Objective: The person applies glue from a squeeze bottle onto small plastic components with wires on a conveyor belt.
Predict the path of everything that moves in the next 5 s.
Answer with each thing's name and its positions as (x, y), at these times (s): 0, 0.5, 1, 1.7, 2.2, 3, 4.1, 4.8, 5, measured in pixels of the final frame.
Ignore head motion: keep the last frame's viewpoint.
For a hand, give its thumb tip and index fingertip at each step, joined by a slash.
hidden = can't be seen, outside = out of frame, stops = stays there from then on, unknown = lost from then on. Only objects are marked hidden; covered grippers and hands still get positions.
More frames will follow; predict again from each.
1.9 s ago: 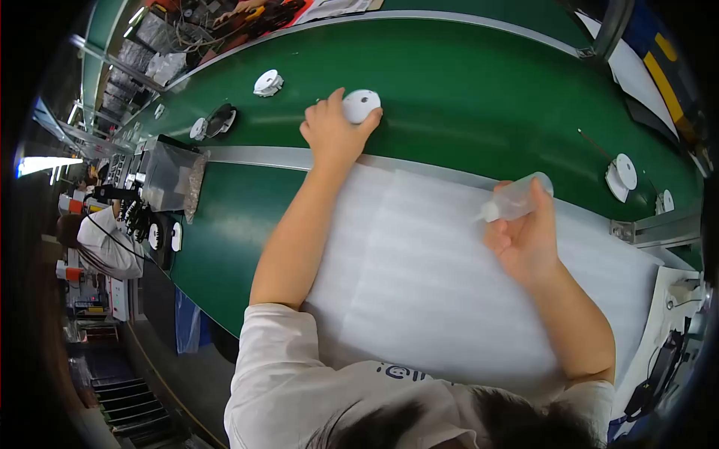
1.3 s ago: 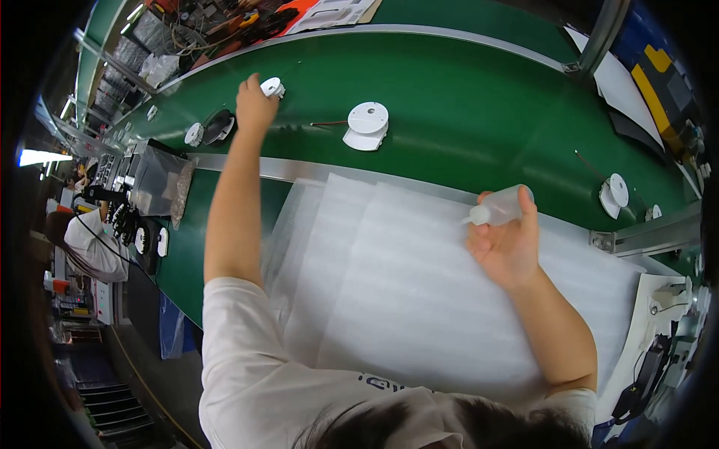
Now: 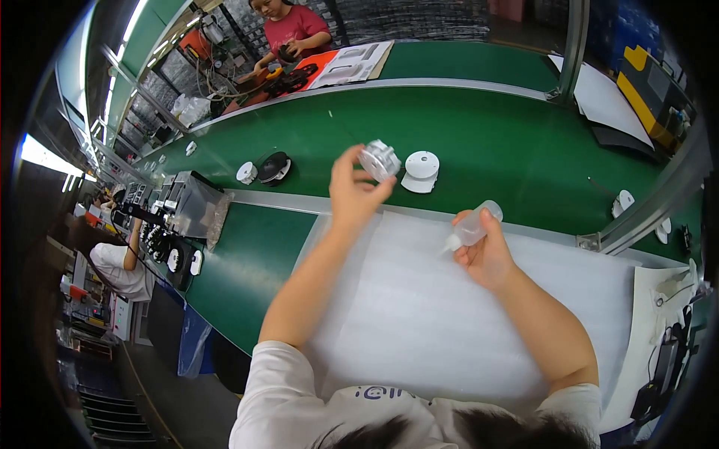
translucent glue squeeze bottle: (474, 226) (492, 221) (553, 253) (516, 323) (513, 322) (504, 328) (499, 328) (495, 333) (494, 332)
white plastic component with wire: (379, 161) (397, 204) (424, 227) (441, 259) (443, 266) (437, 245) (432, 245) (421, 225) (416, 220)
left hand: (392, 183)/(362, 148) (410, 228)/(381, 191) (430, 252)/(423, 244) (439, 285)/(445, 312) (439, 305)/(444, 317) (443, 286)/(437, 273) (439, 306)/(419, 241) (409, 259)/(415, 234) (401, 258)/(413, 228)
right hand: (484, 208)/(459, 222) (502, 207)/(478, 214) (565, 262)/(543, 216) (480, 363)/(515, 299) (482, 351)/(514, 303) (474, 344)/(503, 311) (470, 343)/(499, 316) (465, 346)/(495, 319) (463, 346)/(491, 318)

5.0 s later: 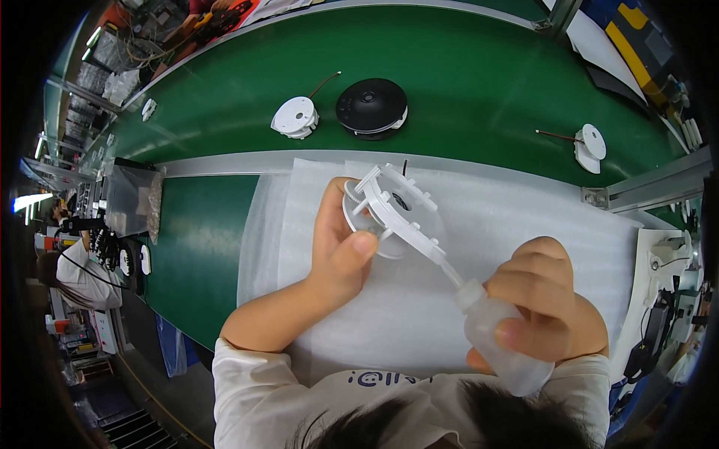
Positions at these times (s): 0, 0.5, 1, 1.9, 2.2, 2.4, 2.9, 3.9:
translucent glue squeeze bottle: (504, 339) (469, 184) (461, 177) (528, 215) (539, 319) (520, 334) (508, 331) (518, 334)
white plastic component with wire: (392, 211) (233, 114) (277, 111) stops
white plastic component with wire: (295, 118) (295, 118) (331, 114) (362, 162) (408, 222) (419, 230) (417, 226) (424, 223)
left hand: (370, 238)/(382, 179) (252, 104)/(222, 105) (329, 137)/(345, 97) (382, 192)/(336, 158) (396, 256)/(406, 212) (408, 270)/(423, 226) (405, 270)/(409, 222) (412, 270)/(410, 220)
right hand: (462, 348)/(505, 329) (480, 160)/(454, 176) (468, 153)/(446, 173) (529, 231)/(498, 187) (492, 356)/(547, 295) (464, 351)/(520, 314) (457, 343)/(500, 310) (468, 357)/(526, 320)

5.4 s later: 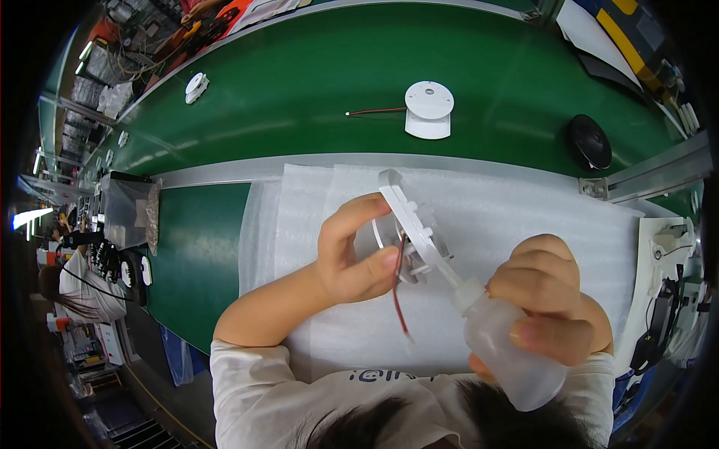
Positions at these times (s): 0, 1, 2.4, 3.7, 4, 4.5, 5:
translucent glue squeeze bottle: (510, 347) (511, 338) (509, 307) (527, 270) (468, 161) (469, 155) (470, 155)
white plastic component with wire: (409, 228) (411, 217) (398, 191) (370, 157) (371, 107) (390, 106) (390, 106)
white plastic component with wire: (197, 88) (197, 88) (197, 88) (197, 88) (197, 88) (300, 50) (301, 65)
left hand: (409, 245)/(403, 245) (425, 276)/(382, 191) (358, 219)/(385, 181) (337, 168)/(360, 146) (389, 113)/(347, 103) (312, 72)/(299, 69) (316, 74)/(288, 71)
right hand: (460, 350)/(527, 324) (460, 345)/(527, 323) (466, 312)/(514, 288) (482, 314)/(503, 257) (475, 144)/(450, 163) (483, 129)/(458, 152) (480, 132)/(458, 154)

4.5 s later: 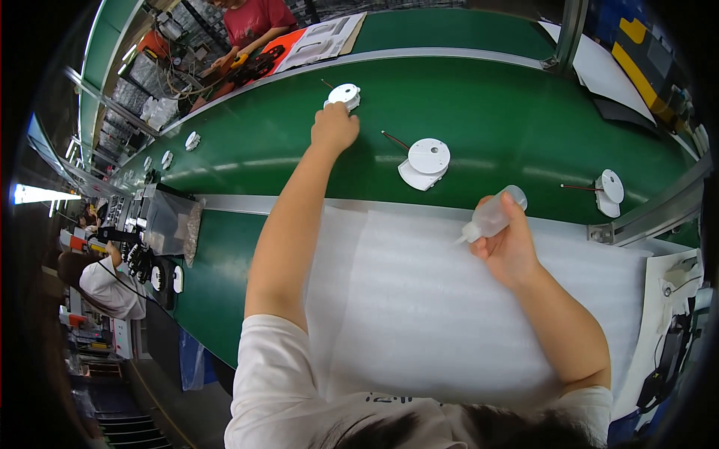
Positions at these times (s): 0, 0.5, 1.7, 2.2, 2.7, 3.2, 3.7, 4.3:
translucent glue squeeze bottle: (494, 214) (495, 214) (514, 356) (498, 354) (495, 362) (489, 374) (488, 371) (486, 363)
white plastic component with wire: (344, 98) (344, 113) (410, 264) (415, 270) (418, 270) (410, 268) (409, 265) (405, 265)
left hand: (355, 117)/(343, 112) (358, 120)/(333, 114) (402, 287)/(409, 294) (410, 299)/(417, 315) (408, 304)/(415, 301) (424, 303)/(401, 269) (417, 315)/(392, 247) (405, 311)/(398, 250)
right hand: (509, 190)/(485, 210) (506, 193)/(484, 212) (471, 398)/(517, 335) (456, 390)/(501, 331) (459, 384)/(500, 345) (451, 395)/(487, 361) (455, 403)/(497, 368) (460, 370)/(490, 353)

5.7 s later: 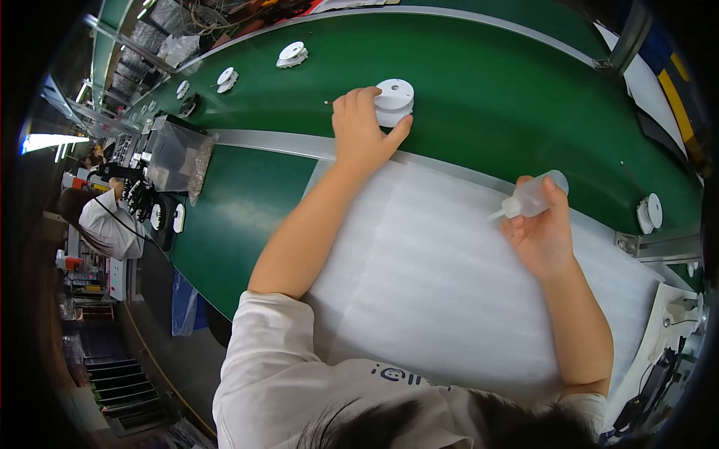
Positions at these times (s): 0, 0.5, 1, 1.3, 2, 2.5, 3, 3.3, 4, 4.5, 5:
translucent glue squeeze bottle: (535, 195) (547, 194) (550, 179) (548, 179) (563, 191) (566, 195) (563, 197) (587, 219) (605, 400) (602, 386) (602, 394)
white plastic component with wire: (393, 102) (679, 221) stops
white plastic component with wire: (292, 54) (292, 54) (292, 54) (292, 54) (292, 54) (381, 39) (408, 34) (628, 102) (526, 257) (528, 259) (538, 266)
left hand: (407, 122)/(378, 92) (392, 113)/(374, 90) (381, 100)/(372, 84) (382, 103)/(373, 90) (362, 59)/(340, 51) (374, 51)/(341, 37) (402, 59)/(373, 34) (484, 125)/(439, 68) (496, 291)/(510, 299) (497, 290)/(513, 297) (511, 274)/(525, 310)
right hand: (550, 177)/(525, 188) (554, 178)/(532, 194) (563, 155)/(533, 180) (574, 158)/(540, 175) (591, 167)/(550, 189) (594, 171)/(552, 191) (589, 170)/(550, 191) (611, 197)/(570, 204) (543, 434)/(626, 386) (545, 406)/(625, 364) (545, 401)/(620, 368)

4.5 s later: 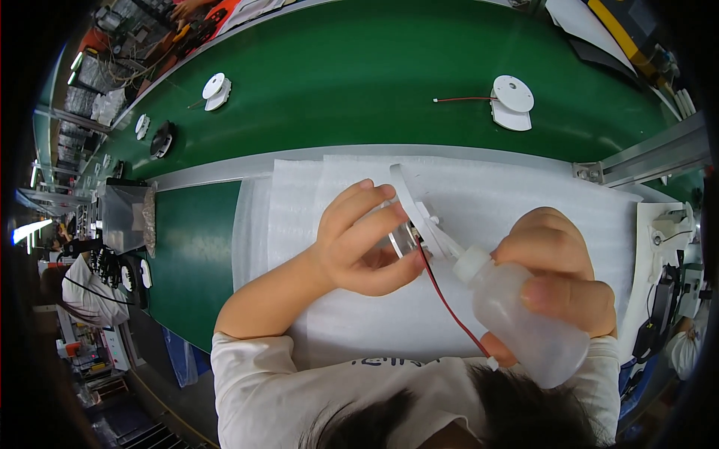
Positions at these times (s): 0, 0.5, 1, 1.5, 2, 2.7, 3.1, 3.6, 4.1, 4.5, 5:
translucent glue squeeze bottle: (524, 319) (528, 327) (522, 334) (509, 339) (504, 340) (503, 333) (504, 328) (464, 171) (473, 148) (490, 153) (561, 222)
white plastic component with wire: (409, 213) (421, 217) (416, 218) (403, 217) (393, 205) (397, 206) (391, 197) (380, 109) (418, 99) stops
white plastic component with wire: (217, 91) (217, 91) (217, 91) (217, 91) (217, 91) (217, 91) (217, 91) (217, 91) (356, 54) (362, 44) (398, 213)
left hand: (411, 249)/(416, 251) (418, 231)/(431, 260) (413, 240)/(422, 258) (415, 248)/(399, 219) (406, 257)/(364, 171) (395, 254)/(385, 174) (361, 227)/(391, 172) (398, 110)/(352, 95) (373, 49)/(324, 57) (371, 48)/(336, 41) (392, 236)/(396, 223)
right hand: (473, 349)/(530, 292) (469, 344)/(533, 296) (470, 348)/(533, 305) (459, 341)/(520, 318) (460, 374)/(522, 327) (464, 343)/(514, 326) (461, 333)/(511, 318) (485, 159)/(435, 166) (502, 119)/(454, 152) (516, 134)/(466, 154) (547, 284)/(546, 166)

